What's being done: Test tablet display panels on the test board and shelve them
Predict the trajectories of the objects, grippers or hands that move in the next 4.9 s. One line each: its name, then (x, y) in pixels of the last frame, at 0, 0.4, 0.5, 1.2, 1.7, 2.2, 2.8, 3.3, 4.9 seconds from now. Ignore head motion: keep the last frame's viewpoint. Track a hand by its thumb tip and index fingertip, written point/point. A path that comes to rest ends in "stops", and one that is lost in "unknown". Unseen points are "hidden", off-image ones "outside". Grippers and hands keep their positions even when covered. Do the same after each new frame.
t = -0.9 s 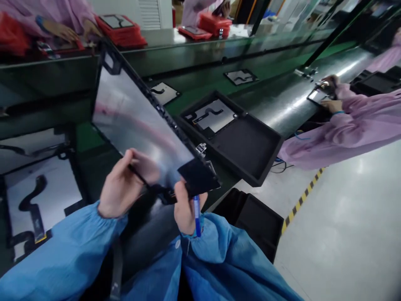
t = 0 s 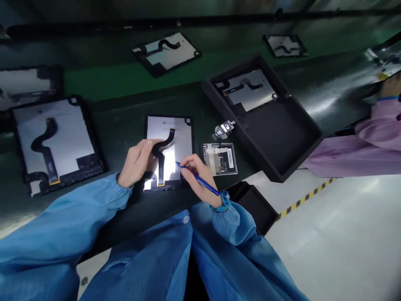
blue pen: (199, 179) (193, 177) (191, 178) (214, 173) (222, 180) (224, 163) (223, 164) (223, 165) (242, 160)
left hand: (153, 141)/(165, 144) (161, 142)/(165, 138) (160, 142)/(166, 138) (171, 172)/(185, 163) (196, 167)/(198, 165) (195, 158)/(196, 157) (198, 160)/(197, 161) (196, 159)/(196, 160) (162, 141)/(183, 153)
right hand: (183, 168)/(183, 166) (169, 170)/(180, 178) (168, 170)/(179, 178) (198, 151)/(201, 161) (204, 161)/(217, 167) (212, 148)/(218, 153) (211, 149)/(218, 154) (212, 149)/(217, 154) (225, 161)/(225, 122)

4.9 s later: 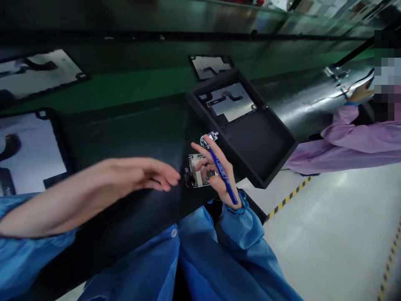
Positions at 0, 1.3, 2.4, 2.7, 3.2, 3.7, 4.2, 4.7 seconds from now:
tablet display panel with black flex cable: hidden hidden (152, 173) (156, 176) (155, 174) (161, 185) (159, 183) (164, 176)
blue pen: (222, 174) (218, 177) (196, 183) (204, 157) (217, 192) (193, 147) (196, 133) (204, 136)
clear protective film: hidden hidden hidden (154, 176) (157, 169) (134, 175) (117, 134) (109, 123)
right hand: (205, 177)/(206, 136) (208, 162)/(205, 162) (181, 169)/(195, 145) (187, 137)/(189, 143) (196, 179)/(197, 183) (158, 137)/(156, 128) (179, 121)/(177, 105) (185, 116)/(179, 114)

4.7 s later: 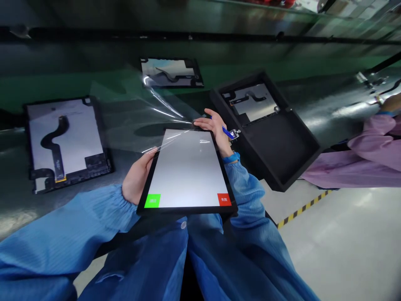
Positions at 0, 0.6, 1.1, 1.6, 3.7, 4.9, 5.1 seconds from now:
tablet display panel with black flex cable: (187, 167) (180, 168) (174, 161) (168, 165) (202, 63) (166, 62) (166, 62)
tablet display panel with black flex cable: (252, 102) (252, 102) (252, 102) (252, 102) (252, 102) (252, 102) (257, 109)
blue pen: (228, 133) (230, 135) (194, 171) (235, 176) (243, 157) (237, 157) (239, 158)
left hand: (160, 152)/(178, 151) (157, 149)/(176, 149) (150, 150)/(168, 151) (144, 154)/(159, 151) (236, 66)/(234, 58) (240, 110)/(233, 100) (247, 110)/(238, 102)
right hand: (214, 111)/(205, 110) (216, 113)/(208, 112) (175, 174)/(177, 144) (220, 159)/(216, 154) (240, 146)/(239, 132) (237, 145)/(233, 137) (239, 145)/(236, 137)

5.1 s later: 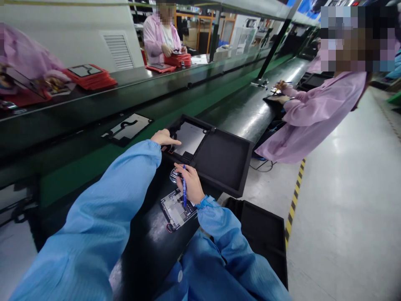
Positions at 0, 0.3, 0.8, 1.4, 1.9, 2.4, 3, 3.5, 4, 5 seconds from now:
tablet display panel with black flex cable: (188, 139) (186, 140) (163, 115) (124, 217) (125, 211) (126, 209) (130, 213) (122, 210) (130, 211) (129, 215)
blue pen: (184, 187) (197, 156) (203, 154) (186, 209) (154, 224) (154, 225) (140, 198) (160, 207) (182, 205) (179, 209)
left hand: (179, 145)/(171, 142) (174, 146)/(169, 143) (143, 124)/(143, 117) (100, 239)/(92, 221) (109, 242)/(104, 219) (109, 241)/(106, 218) (113, 239)/(112, 219) (139, 210)/(141, 203) (156, 217)/(160, 213) (125, 206)/(140, 203)
right hand: (180, 177)/(173, 173) (196, 155)/(200, 142) (196, 148)/(202, 136) (166, 194)/(168, 197) (128, 229)/(140, 233) (132, 227)/(142, 232) (125, 197)/(128, 194) (140, 203)/(145, 199) (167, 197)/(168, 197) (162, 196)/(159, 196)

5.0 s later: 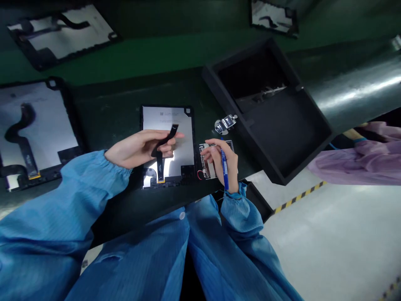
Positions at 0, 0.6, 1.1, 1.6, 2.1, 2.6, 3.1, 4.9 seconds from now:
tablet display panel with black flex cable: (167, 145) (168, 140) (168, 141) (167, 141) (168, 141) (167, 140) (167, 140) (161, 157)
blue pen: (224, 169) (225, 167) (225, 168) (225, 169) (225, 168) (223, 169) (215, 167) (225, 171)
left hand: (168, 134)/(182, 139) (197, 157)/(199, 155) (193, 160)/(191, 163) (195, 161)/(192, 165) (195, 161)/(192, 164) (195, 161)/(192, 164) (196, 161)/(193, 165) (141, 145)/(139, 140)
right hand: (212, 145)/(205, 142) (207, 148)/(212, 149) (213, 148)/(213, 149) (214, 148)/(213, 150) (212, 149)/(212, 150) (211, 150)/(211, 150) (202, 158)/(205, 150) (207, 150)/(210, 130)

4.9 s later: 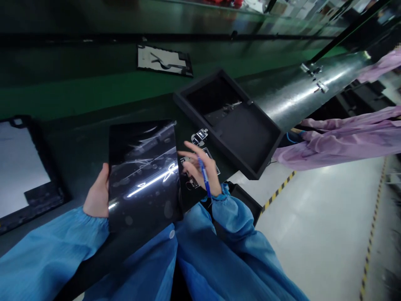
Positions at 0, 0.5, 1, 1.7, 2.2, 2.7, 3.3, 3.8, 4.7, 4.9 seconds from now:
tablet display panel with black flex cable: (144, 176) (144, 176) (146, 174) (148, 170) (149, 169) (156, 173) (156, 174) (159, 174) (163, 174) (164, 174)
blue pen: (204, 176) (210, 167) (213, 168) (173, 209) (200, 196) (195, 154) (216, 179) (195, 138) (197, 129) (193, 128)
clear protective film: hidden hidden hidden hidden hidden (151, 172) (153, 165) (128, 154) (103, 130) (100, 131)
left hand: (122, 167)/(119, 162) (114, 161)/(130, 169) unknown
right hand: (186, 160)/(185, 143) (202, 157)/(200, 163) (205, 157)/(205, 153) (156, 205)/(153, 198) (184, 183)/(182, 176) (178, 139)/(185, 148) (188, 173)/(193, 174) (163, 139)/(166, 113) (176, 113)/(169, 115) (176, 114)/(168, 116)

